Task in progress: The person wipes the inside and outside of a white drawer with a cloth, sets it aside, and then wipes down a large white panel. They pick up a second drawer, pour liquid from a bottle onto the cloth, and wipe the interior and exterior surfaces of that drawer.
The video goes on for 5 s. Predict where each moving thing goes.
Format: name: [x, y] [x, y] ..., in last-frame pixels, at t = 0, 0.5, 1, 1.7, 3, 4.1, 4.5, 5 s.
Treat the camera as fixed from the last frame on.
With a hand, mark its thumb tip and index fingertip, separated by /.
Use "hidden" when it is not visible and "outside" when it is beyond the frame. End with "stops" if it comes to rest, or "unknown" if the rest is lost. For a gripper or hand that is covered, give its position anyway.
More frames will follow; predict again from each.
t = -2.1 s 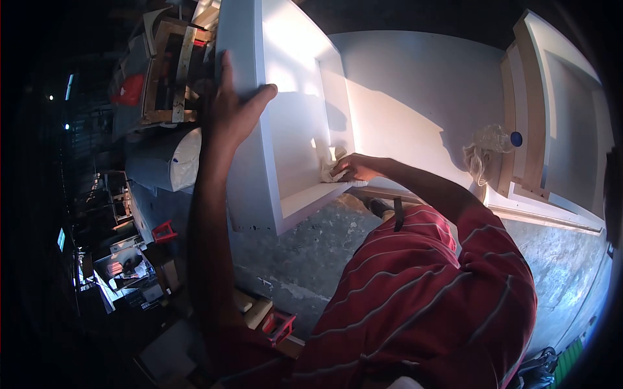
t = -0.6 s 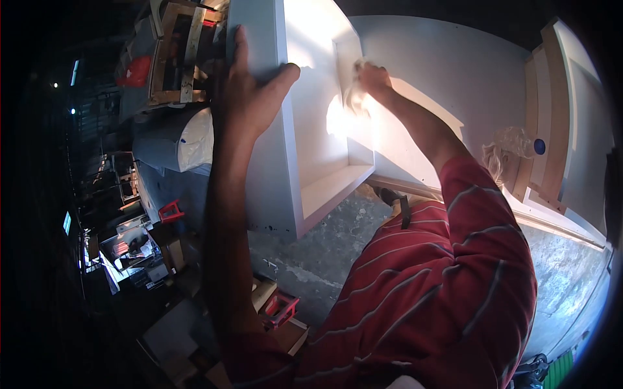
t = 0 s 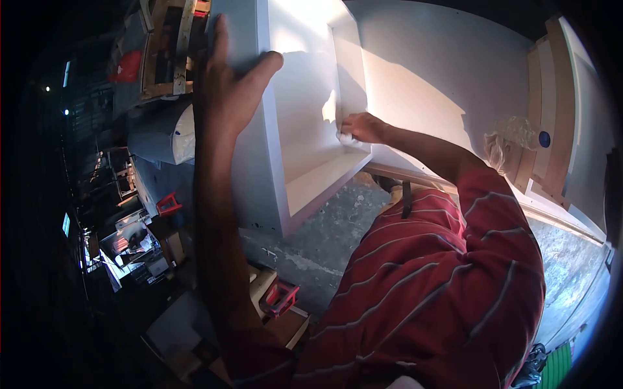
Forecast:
white wooden drawer: [295, 105] [299, 110] [301, 110] [306, 114] [288, 124] stops
off-white wiping cloth: [347, 136] [290, 177] [278, 171] [325, 156] [347, 111] [354, 120] [356, 117] [364, 119]
left hand: [274, 57]/[220, 19] [277, 47]/[230, 12] [272, 49]/[227, 18] [283, 50]/[233, 13] [280, 59]/[215, 18] [276, 57]/[225, 18] [279, 58]/[225, 18] [276, 58]/[221, 23]
right hand: [351, 129]/[345, 125] [314, 177]/[304, 170] [309, 163]/[294, 171] [333, 155]/[320, 159] [349, 127]/[345, 127] [354, 147]/[345, 149] stops

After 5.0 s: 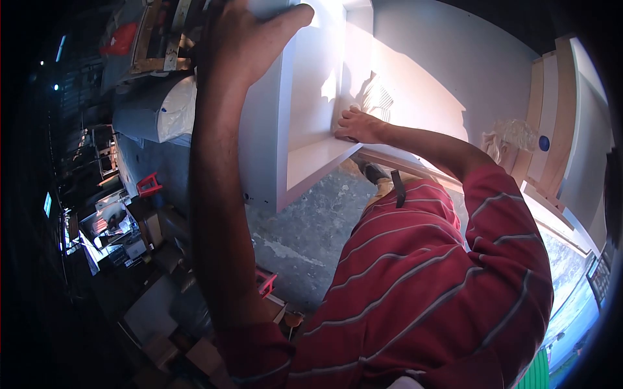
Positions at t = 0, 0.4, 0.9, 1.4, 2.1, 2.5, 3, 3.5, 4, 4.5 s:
white wooden drawer: [302, 86] [301, 88] [299, 78] [303, 58] [307, 21] [305, 17] [305, 18] [324, 20] [418, 9] [417, 3]
off-white wiping cloth: [364, 103] [366, 102] [368, 112] [354, 50] [348, 13] [349, 16] [349, 16] [352, 31] [368, 25] [357, 14]
left hand: [300, 14]/outside [300, 14]/outside [304, 17]/outside [296, 19]/outside [291, 25]/outside [293, 27]/outside [293, 27]/outside [336, 17]/outside [417, 29]/outside [407, 31]/outside
right hand: [346, 131]/[337, 130] [351, 129]/[343, 131] [351, 127]/[342, 126] [354, 38]/[351, 34] [350, 21]/[347, 0] [349, 25]/[348, 7] [349, 22]/[348, 4] [350, 17]/[349, 10] [355, 14]/[353, 16] [362, 18]/[357, 9]

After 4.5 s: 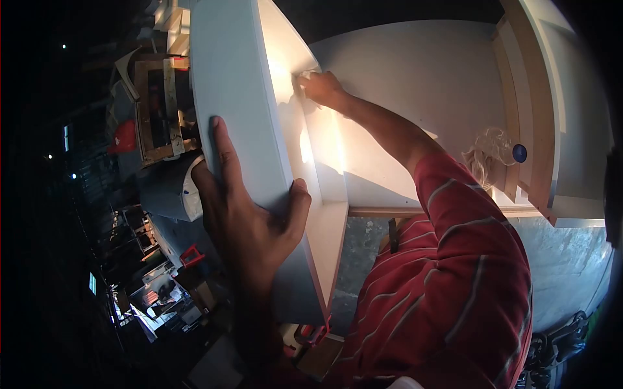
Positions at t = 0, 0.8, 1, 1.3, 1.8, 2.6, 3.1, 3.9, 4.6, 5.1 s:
white wooden drawer: [282, 156] [269, 160] [265, 165] [256, 178] [247, 187] [247, 186] [249, 172] [237, 173] [243, 173] [237, 180]
off-white wiping cloth: [306, 83] [305, 89] [309, 88] [305, 80] [342, 81] [313, 147] [212, 92] [184, 93] [190, 179] [235, 233]
left hand: [290, 183]/[216, 116] [286, 185]/[212, 120] [281, 185]/[208, 122] [275, 184]/[204, 126] [257, 187]/[194, 134] [218, 191]/[175, 148] [206, 192]/[169, 146] [192, 196]/[164, 148] [178, 189]/[169, 156] [176, 185]/[176, 167]
right hand: [311, 85]/[304, 77] [304, 85]/[293, 74] [311, 84]/[300, 74] [308, 85]/[301, 71] [334, 68]/[334, 61] [309, 143]/[310, 139] [182, 108]/[175, 99] [176, 115]/[170, 111] [193, 191]/[187, 188] [244, 240]/[248, 239]

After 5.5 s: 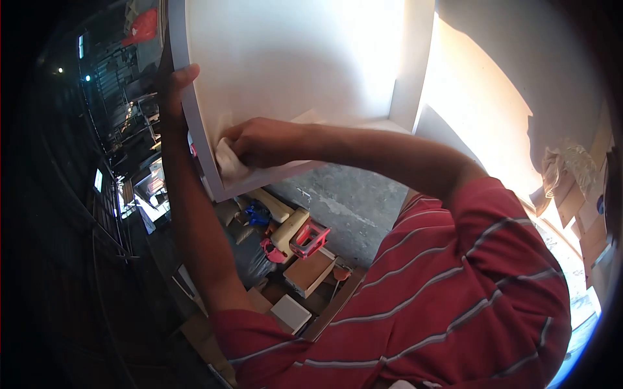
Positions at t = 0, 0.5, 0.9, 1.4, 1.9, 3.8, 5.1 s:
white wooden drawer: [292, 66] [305, 84] [304, 129] [364, 112] [371, 83] [302, 46] [229, 130]
off-white wiping cloth: [230, 160] [388, 108] [413, 14] [419, 8] outside [437, 125] outside
left hand: [191, 63]/[196, 42] [199, 54]/[198, 7] [244, 77]/outside [323, 60]/outside [319, 53]/outside [216, 88]/[173, 45] [159, 231]/[137, 213]
right hand: [242, 158]/[235, 158] [395, 113]/[393, 115] [421, 34]/[415, 29] [430, 18]/[431, 20] outside [452, 111]/[443, 100] outside

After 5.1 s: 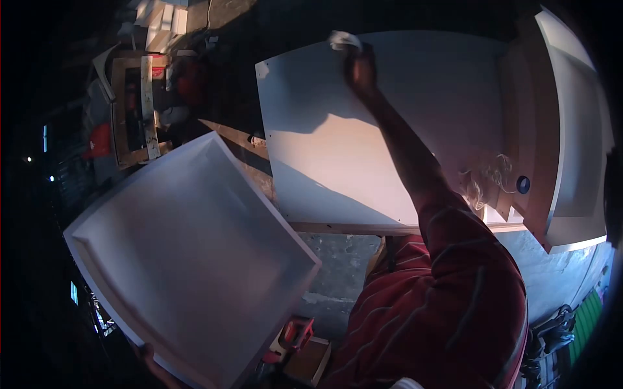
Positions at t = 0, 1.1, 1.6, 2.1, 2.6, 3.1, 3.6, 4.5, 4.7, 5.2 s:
white wooden drawer: [193, 258] [268, 304] [255, 282] [255, 277] [256, 280] [255, 275] [247, 265] [251, 274] [251, 275] [261, 291]
off-white wiping cloth: [345, 43] [460, 187] [235, 197] [461, 156] [231, 166] [435, 135] [418, 136] [444, 152] [424, 137] [445, 88]
left hand: [157, 344]/[133, 330] [267, 326]/[255, 320] [256, 305]/[239, 298] [257, 305]/[239, 297] [254, 304]/[236, 296] [251, 303]/[233, 295] [242, 302]/[226, 295] [244, 309]/[226, 300] [245, 311]/[226, 301] unknown
right hand: [347, 52]/[348, 45] [445, 182]/[453, 169] [240, 199]/[241, 185] [452, 154]/[464, 145] [247, 174]/[243, 162] [419, 141]/[430, 130] [409, 143]/[414, 139] [431, 147]/[440, 138] [401, 126]/[415, 112] [438, 83]/[440, 72]

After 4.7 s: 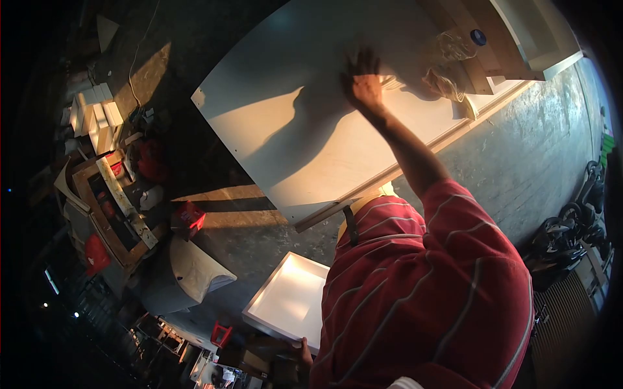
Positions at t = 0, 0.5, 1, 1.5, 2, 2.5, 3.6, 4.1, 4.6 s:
white wooden drawer: [292, 300] [311, 310] [329, 319] [337, 312] [321, 303] [305, 293] [307, 297] [321, 311] [305, 323]
off-white wiping cloth: [368, 66] [358, 16] [236, 171] [360, 77] [255, 211] [442, 94] [393, 89] [221, 141] [190, 112]
right hand: [342, 70]/[346, 50] [350, 15]/[346, 6] [237, 165]/[226, 162] [357, 91]/[352, 80] [267, 207]/[259, 201] [441, 100]/[435, 91] [372, 100]/[364, 88] [245, 133]/[241, 124] [208, 125]/[204, 121]

